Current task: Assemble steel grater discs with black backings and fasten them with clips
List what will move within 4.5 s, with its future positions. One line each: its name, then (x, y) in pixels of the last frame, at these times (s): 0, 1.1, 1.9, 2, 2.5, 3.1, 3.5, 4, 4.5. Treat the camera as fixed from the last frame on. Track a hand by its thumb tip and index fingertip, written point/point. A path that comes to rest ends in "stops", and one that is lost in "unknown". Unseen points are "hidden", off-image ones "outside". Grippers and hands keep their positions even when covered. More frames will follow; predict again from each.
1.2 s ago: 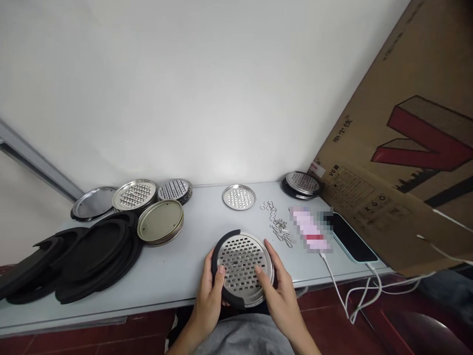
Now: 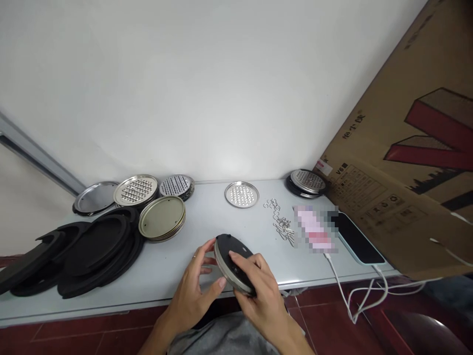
black plastic backing: (238, 262) (232, 252) (228, 245) stops
small metal ring: hidden hidden (269, 202) (270, 201) (270, 224) (251, 258) (253, 269) (256, 276) (257, 286)
small metal clip: hidden hidden (278, 240) (279, 240) (280, 239) (267, 262) (259, 273) (260, 274) (261, 278)
left hand: (220, 272)/(213, 240) (225, 277)/(240, 275) (269, 212)/(267, 209) (272, 211)/(269, 203) (268, 224)/(267, 226) (249, 253)/(252, 253) (247, 266)/(251, 269) (257, 283)/(256, 278) (251, 288)/(262, 293)
right hand: (244, 283)/(230, 252) (294, 246)/(293, 239) (282, 241)/(280, 241) (283, 241)/(280, 243) (284, 241)/(283, 245) (271, 263)/(269, 265) (261, 279)/(257, 275) (261, 273)/(259, 278) (263, 278)/(261, 278)

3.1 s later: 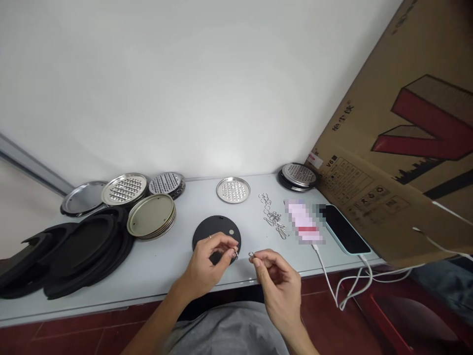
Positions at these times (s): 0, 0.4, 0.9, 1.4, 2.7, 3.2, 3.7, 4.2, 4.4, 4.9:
small metal ring: (236, 253) (236, 264) (239, 271) (239, 280) (238, 291) (235, 300) (235, 299) (237, 300) (236, 300) (235, 292)
small metal clip: (251, 256) (241, 268) (242, 269) (243, 273) (239, 284) (239, 296) (239, 295) (239, 300) (238, 300) (239, 297)
left hand: (233, 249)/(237, 249) (231, 261)/(234, 264) (240, 278)/(239, 272) (233, 283)/(243, 287) (230, 294)/(233, 304) (231, 297)/(230, 302) (231, 298)/(230, 304) (233, 294)/(231, 304) (232, 296)/(230, 304) (232, 287)/(231, 296)
right hand: (255, 258)/(253, 259) (243, 273)/(240, 270) (243, 268)/(241, 272) (244, 273)/(243, 273) (241, 280)/(241, 279) (242, 294)/(239, 295) (242, 291)/(240, 295) (240, 294)/(238, 303) (237, 294)/(236, 303) (235, 293)/(234, 298)

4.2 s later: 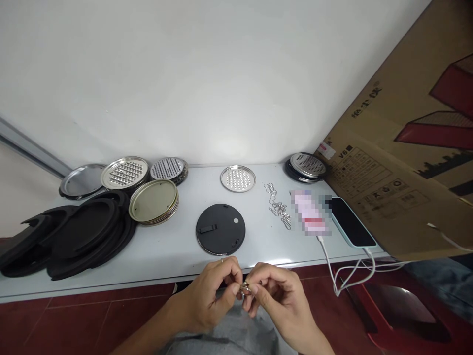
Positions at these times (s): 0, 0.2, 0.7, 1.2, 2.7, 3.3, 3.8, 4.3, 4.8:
small metal ring: (244, 289) (243, 289) (242, 281) (242, 278) (241, 275) (237, 276) (232, 274) (232, 272) (218, 272)
small metal clip: (248, 290) (247, 290) (247, 286) (246, 280) (245, 272) (242, 277) (237, 273) (238, 269) (221, 273)
left hand: (240, 283)/(237, 292) (239, 285)/(237, 292) (240, 276)/(238, 285) (240, 271)/(238, 280) (237, 280)/(241, 286) (232, 280)/(234, 290) (230, 278)/(231, 291) (227, 282)/(228, 268) (217, 267)/(222, 268)
right hand: (248, 284)/(246, 292) (246, 284)/(244, 292) (243, 282)/(241, 286) (244, 276)/(242, 282) (246, 272)/(242, 274) (240, 276)/(238, 279) (235, 271)/(238, 277) (236, 266)/(240, 262) (220, 273)/(218, 277)

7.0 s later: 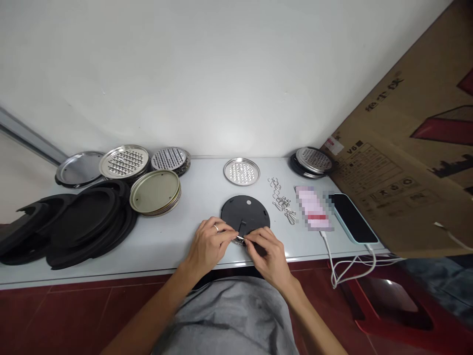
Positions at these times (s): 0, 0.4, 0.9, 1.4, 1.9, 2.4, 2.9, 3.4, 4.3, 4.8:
round steel grater disc: hidden hidden hidden hidden hidden hidden hidden hidden (254, 237) (326, 164)
black plastic backing: (245, 220) (245, 220) (245, 220) (245, 220) (245, 220) (245, 220) (245, 220) (247, 218) (257, 234) (318, 164)
left hand: (233, 234)/(239, 235) (231, 235)/(237, 237) (233, 234)/(238, 237) (233, 235)/(236, 238) (232, 235)/(235, 239) (239, 236)/(240, 239) (242, 241)/(245, 234) (240, 242)/(244, 229) (249, 256)/(238, 211) (228, 244)/(233, 223)
right hand: (249, 240)/(242, 241) (249, 242)/(241, 240) (251, 244)/(238, 238) (251, 245)/(237, 238) (249, 244)/(238, 242) (255, 244)/(244, 244) (255, 242)/(251, 231) (259, 248)/(254, 246) (257, 254)/(256, 237) (324, 169)/(321, 174)

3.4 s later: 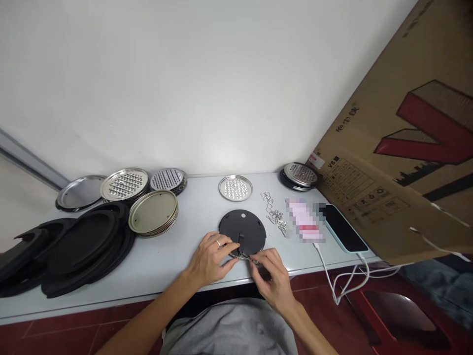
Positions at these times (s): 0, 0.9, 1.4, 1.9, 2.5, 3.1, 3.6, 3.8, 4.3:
round steel grater disc: hidden (246, 251) (307, 179) (307, 176) stops
black plastic backing: (242, 233) (251, 247) (302, 179) (302, 176) stops
round steel grater disc: (235, 187) (235, 187) (235, 187) (235, 187) (235, 187) (234, 199) (224, 237) stops
left hand: (236, 258)/(239, 244) (245, 271)/(232, 226) (225, 261)/(229, 239) (225, 261)/(232, 244) (191, 244)/(195, 230) (134, 227)/(132, 214) (159, 181)/(149, 178) (176, 183)/(155, 174) (181, 176)/(157, 164)
right hand: (255, 263)/(250, 260) (254, 269)/(251, 252) (308, 183)/(307, 188) unknown

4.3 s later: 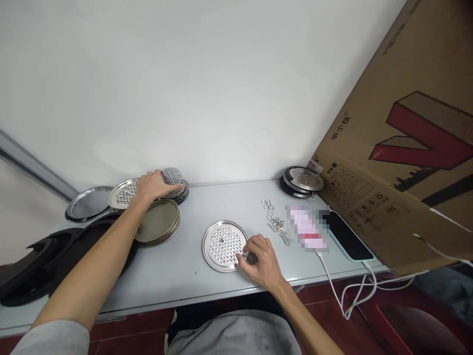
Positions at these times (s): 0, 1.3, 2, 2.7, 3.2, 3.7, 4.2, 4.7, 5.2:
round steel grater disc: (225, 246) (227, 203) stops
flat perforated steel insert: (169, 179) (128, 207) (214, 259) (227, 264) (227, 269) (223, 270) stops
olive-gold metal tray: (157, 220) (156, 221) (224, 262) (226, 270) (226, 274) (223, 273) stops
left hand: (183, 185)/(160, 174) (145, 217)/(128, 191) (217, 286)/(212, 234) (228, 287)/(230, 242) (226, 293)/(232, 249) (211, 302)/(214, 264) (208, 294)/(210, 278) (201, 298)/(209, 288) (203, 302)/(208, 288)
right hand: (240, 252)/(243, 255) (173, 214)/(179, 220) (238, 248)/(240, 257) (247, 254)/(242, 252) (246, 256)/(240, 256) (244, 264)/(234, 260) (245, 266)/(232, 261) stops

